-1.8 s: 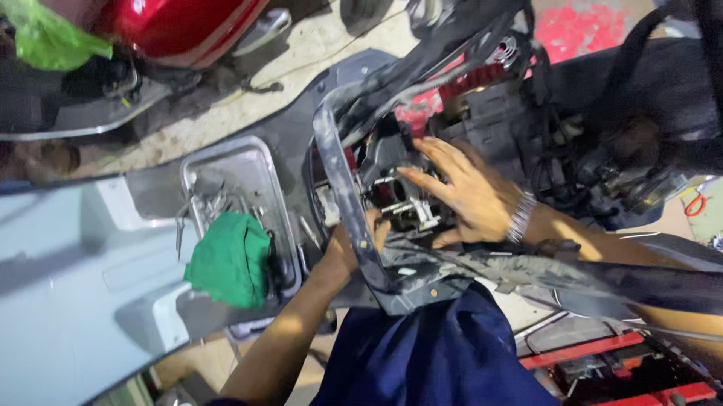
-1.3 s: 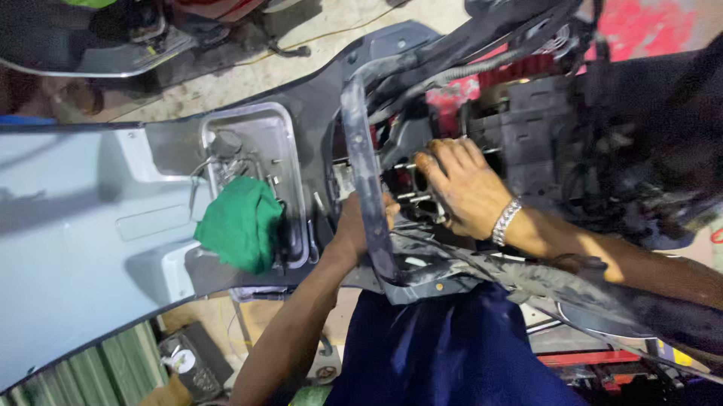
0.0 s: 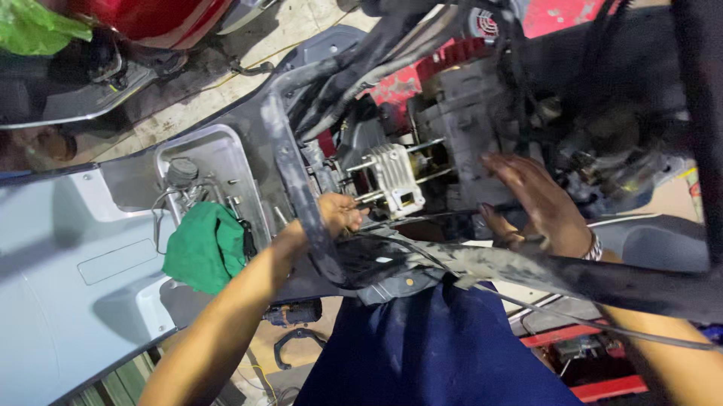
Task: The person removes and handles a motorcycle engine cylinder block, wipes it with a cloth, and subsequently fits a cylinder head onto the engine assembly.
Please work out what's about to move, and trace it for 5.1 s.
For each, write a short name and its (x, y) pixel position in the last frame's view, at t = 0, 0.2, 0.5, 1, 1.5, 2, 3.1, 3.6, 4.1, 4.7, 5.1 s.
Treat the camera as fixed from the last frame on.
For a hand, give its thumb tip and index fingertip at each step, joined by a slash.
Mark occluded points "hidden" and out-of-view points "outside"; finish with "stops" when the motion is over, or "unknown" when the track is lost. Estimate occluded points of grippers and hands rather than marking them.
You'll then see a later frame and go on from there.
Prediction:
finned silver cylinder block: (395, 180) (395, 180) (395, 180) (395, 180) (395, 180) (399, 179) (346, 189) (286, 215) (262, 257) (277, 283) (287, 295)
black and amber chain guide: (371, 197) (369, 198) (366, 197) (332, 217) (230, 211) stops
left hand: (362, 215)/(367, 213) (359, 213)/(367, 206) (352, 211)/(354, 201) (282, 237)/(294, 229) (244, 240)/(232, 230) (395, 177)/(363, 152) (345, 186)/(341, 173) (307, 233)/(276, 187) (228, 264)/(263, 217) (239, 287)/(299, 226) (247, 287)/(313, 237)
right hand: (482, 206)/(489, 157) (511, 215)/(523, 174) (505, 214)/(514, 173) (446, 183)/(439, 139) (451, 190)/(428, 132) (453, 180)/(437, 159) (445, 183)/(436, 168) (438, 183)/(427, 167) (536, 204)/(527, 184) (464, 315)/(461, 308) (398, 331)/(394, 322)

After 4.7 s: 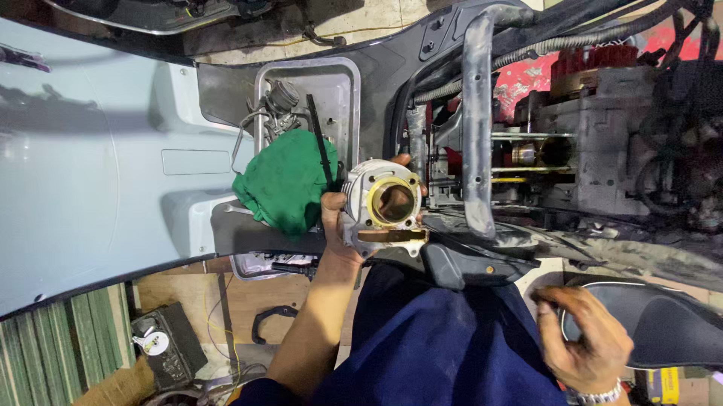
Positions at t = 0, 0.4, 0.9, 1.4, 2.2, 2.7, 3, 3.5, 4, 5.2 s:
finned silver cylinder block: (384, 205) (393, 221) (429, 279) (453, 272) (511, 296) (497, 293) (478, 298) (445, 309) (437, 310) (414, 300)
small metal dowel pin: hidden hidden hidden hidden hidden hidden hidden (408, 257) (386, 315) hidden
left hand: (340, 200)/(409, 162) (348, 202)/(414, 179) (392, 273)/(413, 252) (404, 268)/(409, 223) (550, 141)/(541, 134) (489, 141)/(482, 135) (460, 140)/(453, 133) (400, 263)/(412, 250) (377, 324)/(386, 307) (376, 344)/(388, 319)
right hand: (551, 296)/(552, 287) (483, 293)/(482, 283) (424, 343)/(461, 262) (429, 328)/(468, 255) (485, 354)/(526, 266) (479, 348)/(524, 262) (460, 352)/(516, 266) (435, 353)/(491, 275) (426, 350)/(486, 277) (407, 338)/(462, 282)

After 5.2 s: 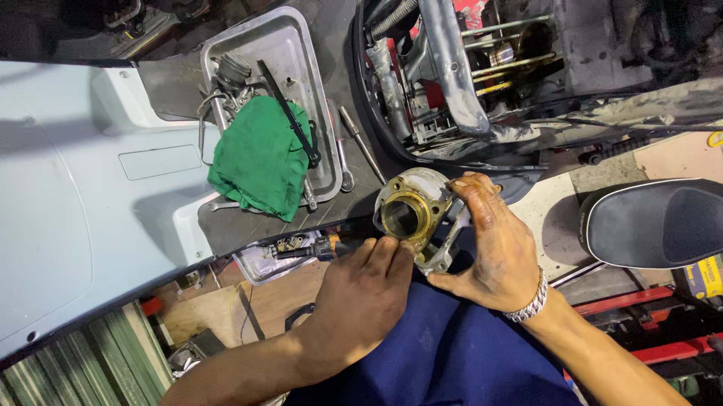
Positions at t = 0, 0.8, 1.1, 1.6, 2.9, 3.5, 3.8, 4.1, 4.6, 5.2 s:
finned silver cylinder block: (419, 219) (415, 204) (399, 184) (388, 175) (389, 174) (393, 171) (394, 171) (385, 173) (382, 176) (379, 174)
black and amber chain guide: (287, 112) (287, 112) (298, 123) (284, 110) stops
small metal dowel pin: hidden hidden hidden (343, 139) hidden hidden hidden (310, 146) (328, 156) (322, 150)
left hand: (398, 283)/(402, 254) (345, 215)/(341, 203) (291, 89)/(278, 76) (338, 145)/(338, 130) (368, 154)/(367, 140) (381, 158)/(380, 145) (375, 152)/(372, 140) (303, 147)/(297, 141) (325, 161)/(321, 152) (337, 162)/(335, 153)
right hand: (427, 271)/(462, 184) (424, 253)/(452, 156) (407, 230)/(444, 132) (403, 229)/(436, 128) (399, 228)/(409, 130) (402, 224)/(408, 131) (403, 224)/(412, 130) (393, 219)/(416, 127) (391, 221)/(415, 126) (399, 224)/(407, 138)

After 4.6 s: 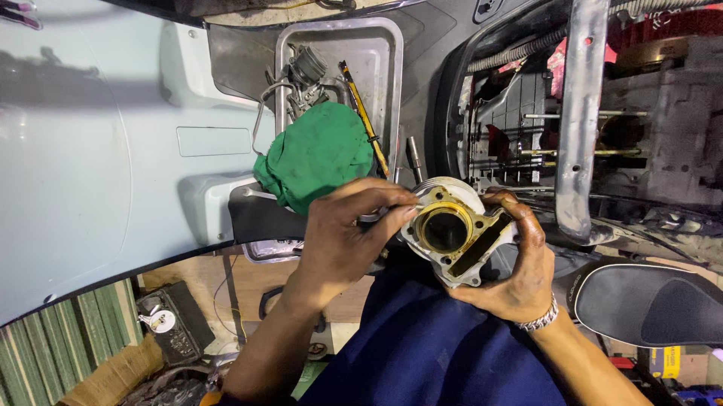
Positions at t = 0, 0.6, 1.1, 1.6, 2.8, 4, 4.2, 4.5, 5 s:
finned silver cylinder block: (454, 232) (448, 226) (456, 238) (462, 246) (490, 272) (497, 271) (504, 271) (488, 284) (496, 258)
small metal dowel pin: (417, 206) (412, 197) (407, 189) (429, 193) (476, 210) (481, 237) (479, 235) (468, 214) (470, 199)
left hand: (412, 211)/(410, 199) (421, 212)/(423, 203) (405, 192)/(402, 178) (420, 197)/(421, 187) (467, 219)/(470, 202) (478, 242)/(479, 230) (472, 240)/(474, 228) (459, 221)/(461, 205) (462, 206)/(464, 190)
right hand: (443, 275)/(514, 202) (446, 277)/(499, 209) (446, 282)/(513, 214) (444, 295)/(540, 229) (472, 324)/(573, 256) (476, 315)/(570, 258) (478, 312)/(575, 256) (483, 333)/(536, 272) (517, 290)/(487, 258)

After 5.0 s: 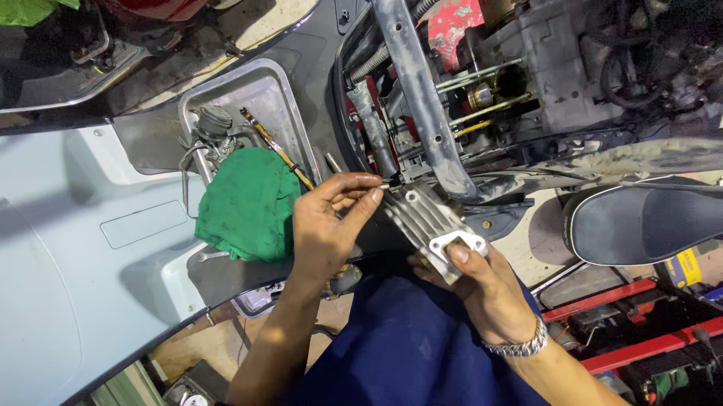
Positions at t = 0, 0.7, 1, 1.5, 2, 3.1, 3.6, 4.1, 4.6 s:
finned silver cylinder block: (434, 228) (432, 219) (423, 234) (418, 247) (413, 239) (422, 245) (429, 252) (425, 248) (426, 241)
small metal dowel pin: (384, 186) (390, 176) (377, 178) (387, 215) (375, 216) hidden hidden hidden (305, 170)
left hand: (378, 195)/(377, 180) (384, 183)/(381, 168) (368, 186)/(368, 169) (385, 221)/(382, 205) (373, 218)/(371, 206) (360, 241)/(381, 218) (358, 244)/(382, 223) (357, 237)/(374, 211) (308, 180)/(302, 168)
right hand: (455, 250)/(432, 231) (449, 241)/(437, 224) (426, 270)/(462, 217) (417, 296)/(469, 223) (412, 286)/(467, 225) (422, 302)/(490, 217) (421, 303)/(480, 212) (416, 300)/(477, 208) (417, 297)/(471, 207)

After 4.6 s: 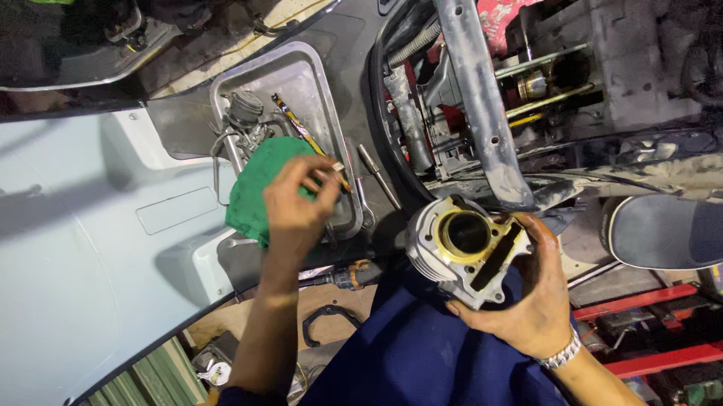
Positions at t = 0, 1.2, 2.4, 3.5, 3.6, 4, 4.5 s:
finned silver cylinder block: (465, 248) (438, 249) (455, 222) (443, 218) (443, 218) (445, 216) (424, 239)
left hand: (341, 178)/(335, 165) (404, 283)/(425, 191) (413, 246)/(392, 208) (400, 239)/(384, 206) (401, 240)/(385, 207) (403, 240)/(385, 206) (376, 253)/(407, 203)
right hand: (453, 307)/(517, 214) (426, 303)/(498, 213) (518, 196)/(431, 215) (499, 191)/(420, 209) (500, 191)/(421, 212) (502, 189)/(423, 208) (419, 301)/(462, 200)

